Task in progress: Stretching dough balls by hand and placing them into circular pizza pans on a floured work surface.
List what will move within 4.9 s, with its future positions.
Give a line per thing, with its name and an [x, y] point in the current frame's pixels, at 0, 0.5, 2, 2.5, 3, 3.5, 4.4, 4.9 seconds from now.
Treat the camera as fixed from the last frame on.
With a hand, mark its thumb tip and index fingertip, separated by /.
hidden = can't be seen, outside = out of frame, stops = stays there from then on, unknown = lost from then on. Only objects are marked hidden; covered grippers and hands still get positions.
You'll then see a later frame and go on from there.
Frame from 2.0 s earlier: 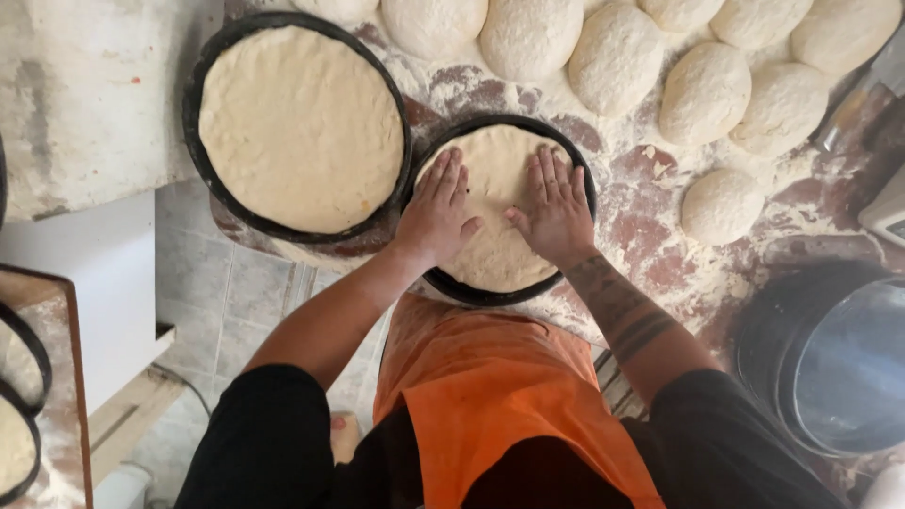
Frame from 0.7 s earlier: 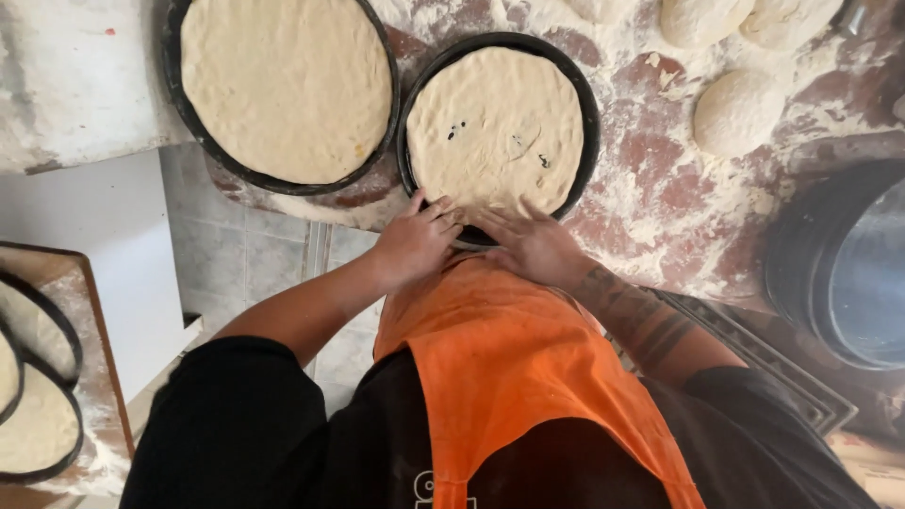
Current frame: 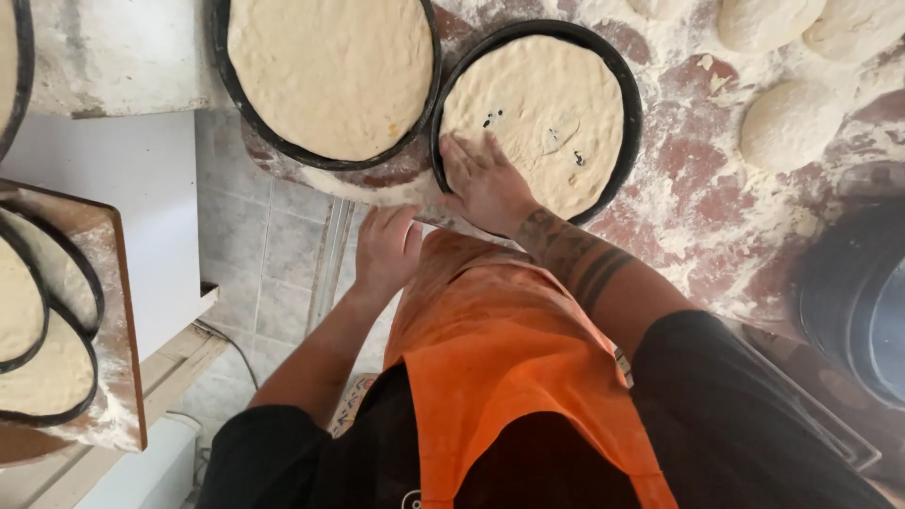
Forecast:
black pizza pan with dough: [537, 129] [538, 136] [545, 124] [544, 133] [558, 121] [556, 127] stops
left hand: [422, 223]/[421, 206] [439, 206]/[440, 193] [553, 196]/[573, 158] [589, 195]/[600, 159] [622, 178]/[629, 133] [640, 192]/[649, 140] [548, 272]/[571, 228] [538, 244]/[541, 218]
right hand: [429, 197]/[444, 140] [431, 146]/[448, 101] [575, 189]/[606, 152] [577, 190]/[603, 156] [609, 173]/[625, 147] [655, 251]/[630, 239] [598, 248]/[608, 221] [546, 198]/[569, 167]

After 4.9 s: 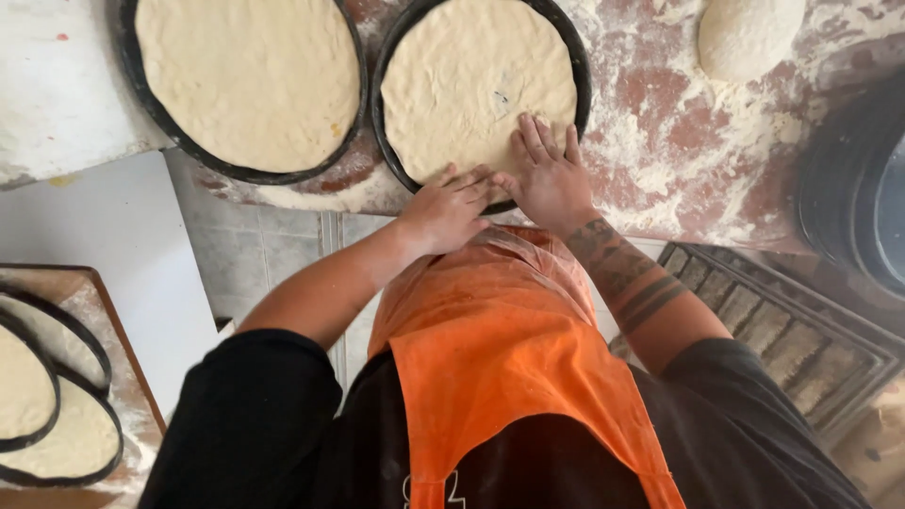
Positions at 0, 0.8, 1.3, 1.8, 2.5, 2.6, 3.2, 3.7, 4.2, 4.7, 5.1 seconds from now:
black pizza pan with dough: [481, 99] [478, 102] [477, 98] [479, 85] [483, 99] [478, 85] [474, 83] [470, 86] [451, 85] [449, 108] [455, 118]
left hand: [495, 222]/[494, 195] [490, 141]/[498, 92] [498, 158]/[501, 104] [498, 114]/[503, 72] [515, 82]/[504, 16] [515, 76]/[500, 8] [469, 96]/[446, 29] [402, 111]/[384, 60] [359, 250]/[362, 228] [375, 223]/[376, 210] [406, 176]/[399, 184]
right hand: [490, 174]/[509, 136] [478, 147]/[509, 88] [480, 159]/[502, 105] [522, 102]/[529, 60] [568, 187]/[574, 157] [559, 159]/[565, 128] [467, 78]/[488, 9] [432, 151]/[437, 87] [401, 171]/[388, 125] [387, 195]/[376, 149] [530, 187]/[532, 147]

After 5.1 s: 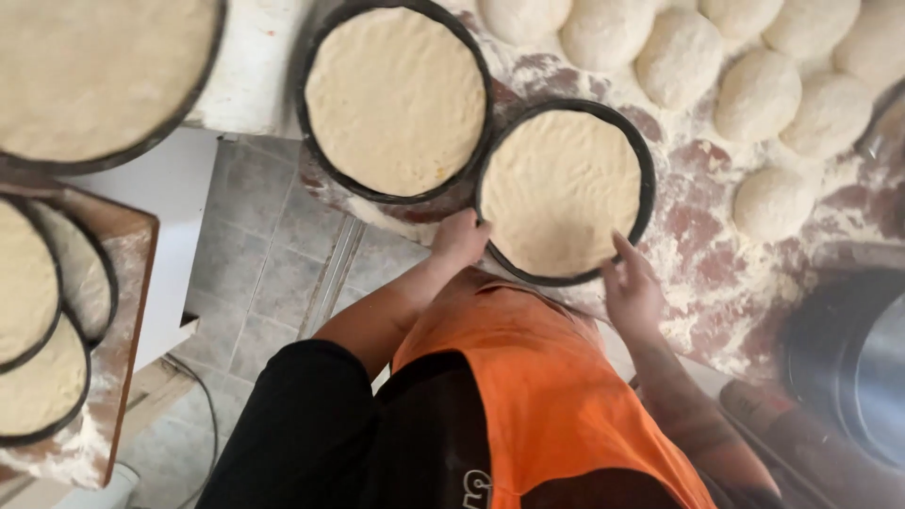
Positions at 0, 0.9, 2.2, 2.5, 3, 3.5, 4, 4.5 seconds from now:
black pizza pan with dough: [563, 192] [364, 145] stops
piece of pizza dough: [772, 204] [772, 204] [746, 198] [732, 214] [719, 231] [719, 229] [715, 226] [723, 228]
left hand: [491, 224]/[477, 230] [341, 228]/[335, 227] [525, 348]/[511, 345] [544, 318]/[531, 314] [523, 326]/[510, 325] [485, 364]/[480, 361] [496, 358]/[490, 353] [498, 349]/[490, 346]
right hand: [603, 264]/[616, 234] [605, 284]/[605, 273] [801, 197]/[792, 203] [792, 218]/[800, 206] [763, 208]/[790, 184] [702, 213]/[733, 176] [746, 198]/[772, 165] [766, 215]/[800, 182]

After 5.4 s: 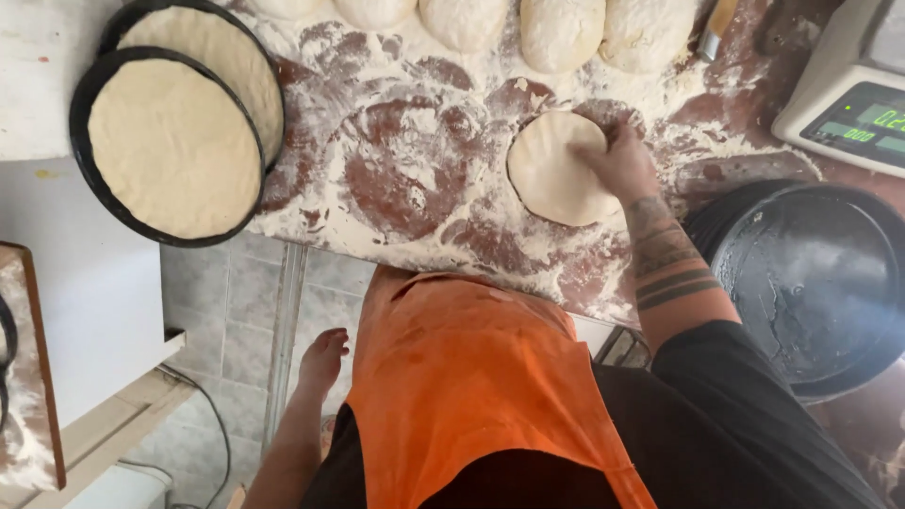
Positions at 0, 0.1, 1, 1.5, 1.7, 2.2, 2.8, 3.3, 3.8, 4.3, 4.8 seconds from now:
piece of pizza dough: [564, 168] [558, 171] [472, 159] [471, 156] [466, 158] [469, 165] [474, 158] [479, 160] [478, 166] [479, 164] [474, 169]
left hand: [340, 334]/[342, 330] [336, 329]/[338, 326] [306, 323]/[311, 321] [267, 326]/[276, 327] [267, 319]/[276, 319] [265, 288]/[271, 286] [461, 178]/[475, 145] [451, 268]/[468, 215] [461, 202]/[460, 158] [488, 152]/[494, 112] [457, 233]/[469, 181]
right hand: [570, 153]/[604, 147] [559, 181]/[578, 159] [452, 184]/[475, 142] [393, 160]/[426, 111] [377, 155]/[412, 103] [418, 133]/[455, 84] [471, 182]/[486, 141] [451, 271]/[466, 220] [465, 192]/[487, 161] [480, 130]/[493, 92] [459, 221]/[474, 170]

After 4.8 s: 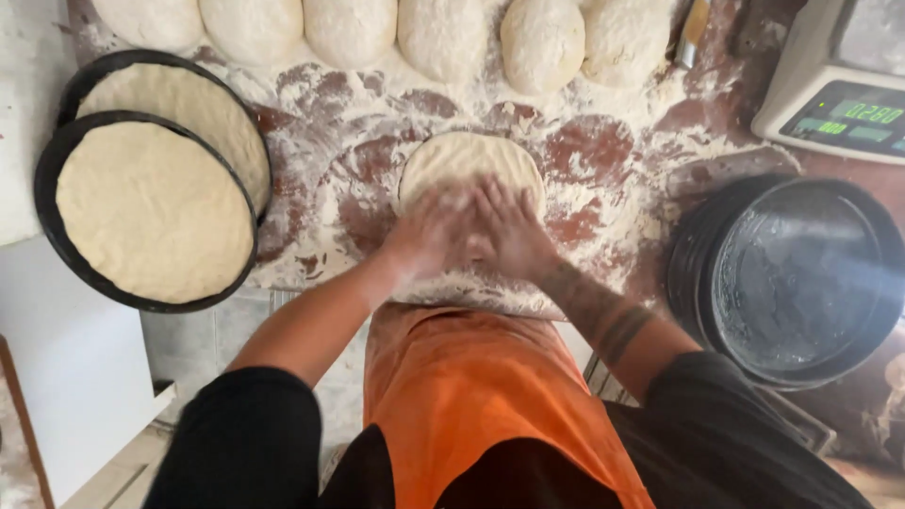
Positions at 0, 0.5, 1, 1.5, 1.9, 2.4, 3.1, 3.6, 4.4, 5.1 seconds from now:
piece of pizza dough: [471, 195] [475, 197] [475, 186] [479, 195] [444, 231] [366, 178] [356, 175] [356, 175] [372, 173] [392, 200]
black round pizza pan: [806, 280] [806, 280] [806, 280] [806, 280] [806, 280] [806, 280] [805, 277] [827, 286] [563, 227] [569, 230]
left hand: [464, 263]/[469, 209] [467, 294]/[458, 250] [490, 184]/[496, 144] [459, 197]/[439, 184] [403, 228]/[409, 215] [328, 204]/[327, 204] [319, 253]/[319, 262] [370, 269]/[363, 271] [344, 184]/[307, 171] [369, 280]/[372, 269]
right hand: [466, 252]/[474, 198] [475, 299]/[480, 245] [477, 181]/[492, 139] [488, 202]/[509, 204] [462, 219]/[458, 193] [397, 210]/[412, 206] [813, 379]/[792, 405] [857, 394]/[839, 395] [627, 287]/[630, 288] [359, 164]/[371, 152]

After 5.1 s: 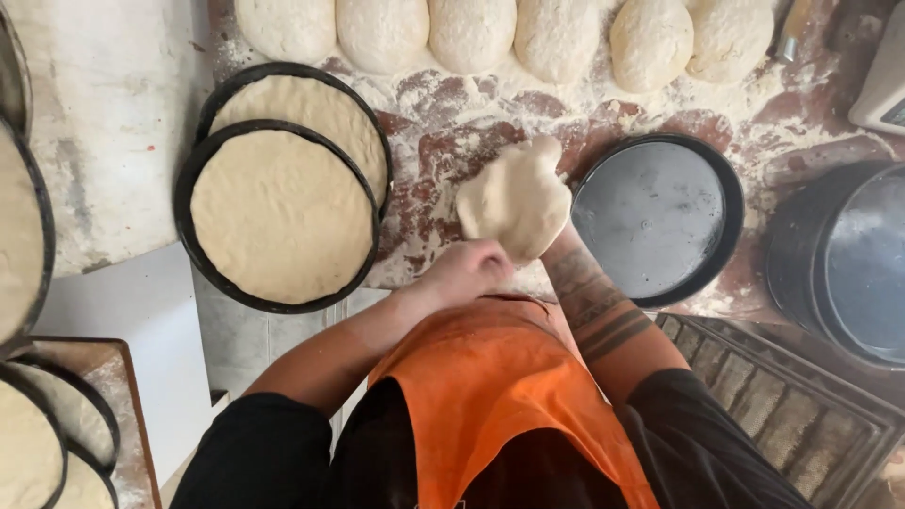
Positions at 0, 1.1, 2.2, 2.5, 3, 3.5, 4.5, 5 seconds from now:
piece of pizza dough: [515, 201] [589, 174] [574, 169] [536, 163] [574, 194] [702, 240] [739, 255] [650, 224]
left hand: [514, 275]/[507, 266] [600, 175]/[567, 164] [554, 184]/[553, 125] [601, 116]/[588, 124] [612, 166]/[636, 141] [892, 223]/[862, 250] [655, 225]/[646, 221] [627, 269]/[598, 254]
right hand: [495, 167]/[507, 155] [560, 118]/[574, 95] [583, 109]/[581, 61] [635, 163]/[629, 115] [635, 205]/[640, 153] [702, 242]/[705, 214] [846, 311]/[845, 291] [686, 290]/[705, 270]

